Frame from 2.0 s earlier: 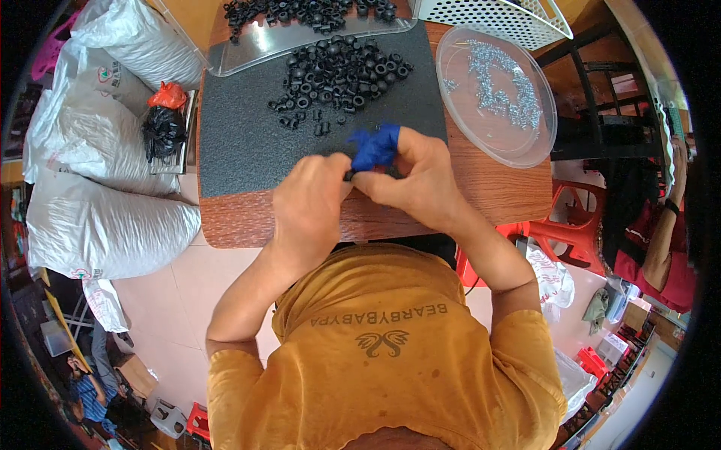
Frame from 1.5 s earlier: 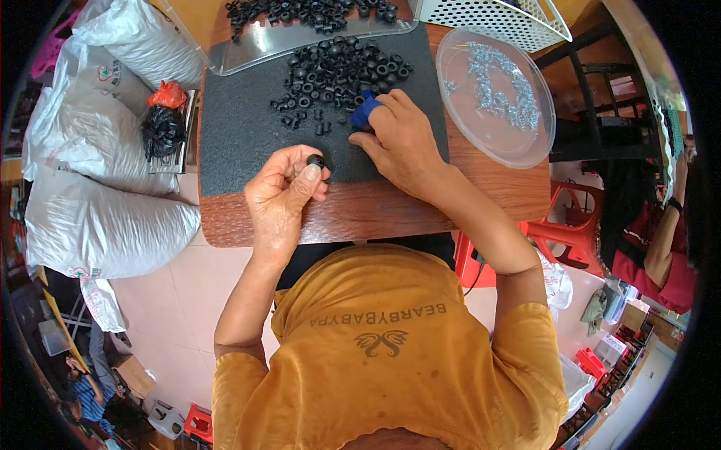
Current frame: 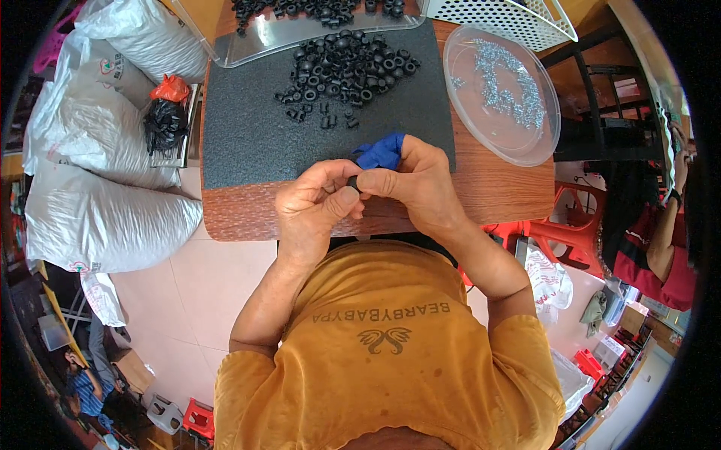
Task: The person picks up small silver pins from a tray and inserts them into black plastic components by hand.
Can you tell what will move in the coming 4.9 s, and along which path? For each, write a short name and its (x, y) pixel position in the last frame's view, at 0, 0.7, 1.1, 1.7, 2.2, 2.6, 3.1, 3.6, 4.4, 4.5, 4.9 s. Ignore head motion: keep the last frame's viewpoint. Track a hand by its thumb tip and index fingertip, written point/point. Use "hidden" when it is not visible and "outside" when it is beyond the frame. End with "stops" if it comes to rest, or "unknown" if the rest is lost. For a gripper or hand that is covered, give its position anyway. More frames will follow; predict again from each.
round black plastic housing: (354, 182) (332, 171) (333, 167) (358, 180) (361, 178) (363, 177) (363, 182) stops
small black plastic plunger: (351, 121) (351, 122) hidden hidden hidden (372, 178) (373, 182) hidden hidden hidden hidden
left hand: (357, 186)/(358, 171) (329, 172)/(334, 163) (331, 169)/(335, 158) (356, 183)/(358, 168) (360, 175)/(364, 175) (358, 173)/(363, 167) (361, 185)/(365, 170) stops
right hand: (362, 176)/(373, 171) (363, 126)/(369, 112) (369, 150)/(381, 138) (375, 182)/(380, 167) (376, 191)/(386, 177) (381, 187)/(389, 173) (386, 183)/(383, 170) (387, 181)/(387, 169) (380, 186)/(389, 177) stops

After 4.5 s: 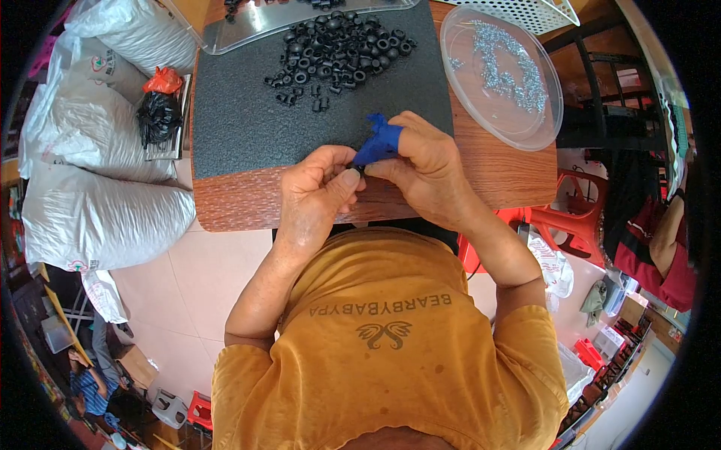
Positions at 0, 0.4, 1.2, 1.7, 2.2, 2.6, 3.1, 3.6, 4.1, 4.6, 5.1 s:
left hand: (355, 171)/(361, 158) (356, 170)/(361, 159) (356, 170)/(360, 159) (359, 168)/(364, 159) (352, 161)/(355, 156) (350, 163)/(349, 152) (352, 160)/(354, 154) (344, 157)/(356, 156) (348, 168)/(356, 164) (356, 172)/(358, 162) (359, 167)/(363, 162)
right hand: (374, 169)/(381, 159) (372, 170)/(379, 158) (374, 167)/(375, 157) (378, 166)/(378, 155) (371, 175)/(384, 154) (350, 184)/(374, 176) (354, 182)/(375, 176) (356, 177)/(379, 175) (365, 190)/(383, 185) (368, 191)/(385, 185) (370, 186)/(385, 181)

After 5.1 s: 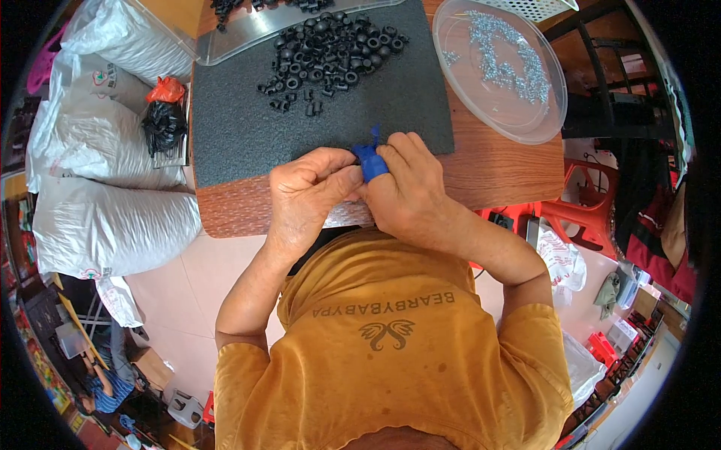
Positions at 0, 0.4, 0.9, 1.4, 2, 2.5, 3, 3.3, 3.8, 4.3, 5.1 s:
round black plastic housing: (358, 166) (359, 165) (356, 171) (354, 177) (355, 178) (360, 172) (356, 175) (359, 176) (372, 178) hidden hidden
left hand: (354, 171)/(358, 165) (353, 165)/(353, 161) (357, 170)/(359, 166) (347, 172)/(360, 181) (353, 180)/(364, 177) (357, 173)/(366, 169) (358, 177)/(361, 174) (359, 177)/(363, 172) (363, 177)/(368, 179) (307, 128)/(313, 105) (307, 93)/(319, 79)
right hand: (367, 189)/(381, 184) (355, 185)/(381, 179) (360, 191)/(382, 181) (365, 192)/(384, 185) (371, 200)/(384, 193) (375, 192)/(387, 185) (371, 200)/(386, 194) (377, 204)/(387, 198) (373, 191)/(401, 191) outside (507, 67)/(517, 68)

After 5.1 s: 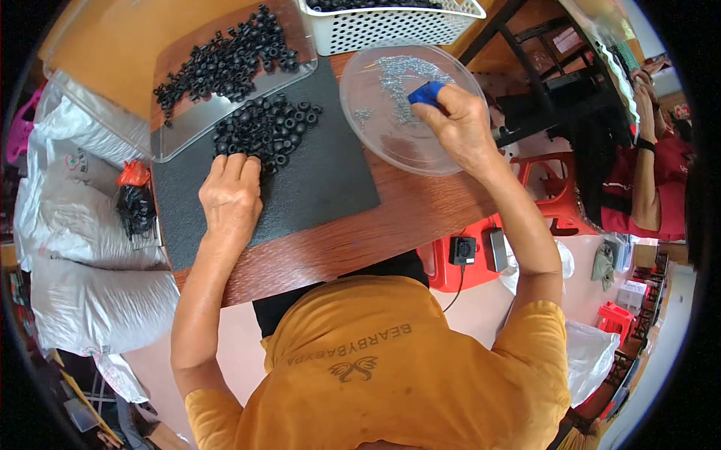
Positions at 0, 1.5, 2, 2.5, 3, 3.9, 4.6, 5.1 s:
round black plastic housing: hidden hidden (295, 221) (290, 233) (292, 238) (250, 239) (256, 220) (260, 220)
small silver pin: hidden hidden (313, 214) (297, 225) hidden hidden hidden hidden
small black plastic plunger: hidden hidden hidden hidden hidden hidden (274, 209) (272, 235)
left hand: (248, 178)/(254, 164) (295, 218)/(303, 201) (294, 223)/(290, 203) (292, 239)/(283, 218) (295, 243)/(286, 224) (247, 242)/(248, 230) (251, 221)/(254, 213) (256, 224)/(257, 214)
right hand: (418, 107)/(429, 104) (374, 120)/(379, 113) (327, 215)/(325, 197) (304, 234)/(306, 218) (296, 231)/(305, 227) (260, 204)/(263, 197) (274, 201)/(278, 188) (279, 226)/(281, 214)

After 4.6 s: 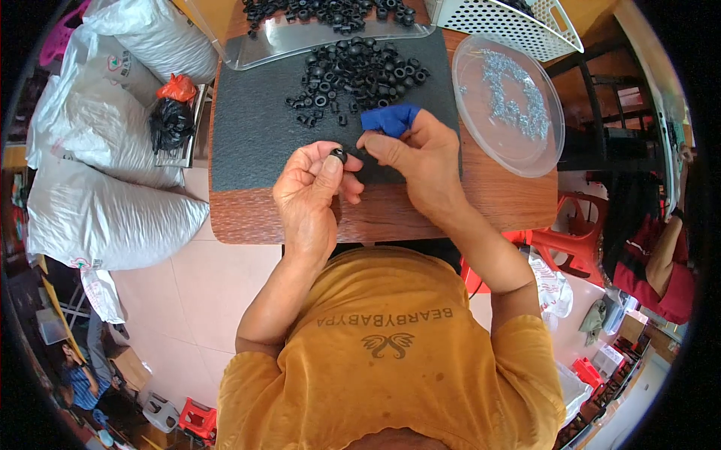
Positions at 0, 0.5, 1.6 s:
small black plastic plunger: (364, 150) (357, 175) hidden
left hand: (335, 154)/(337, 147) (342, 159)/(343, 149) (344, 167)/(343, 153)
right hand: (368, 141)/(373, 130) (368, 168)/(374, 156) (360, 194)/(362, 177)

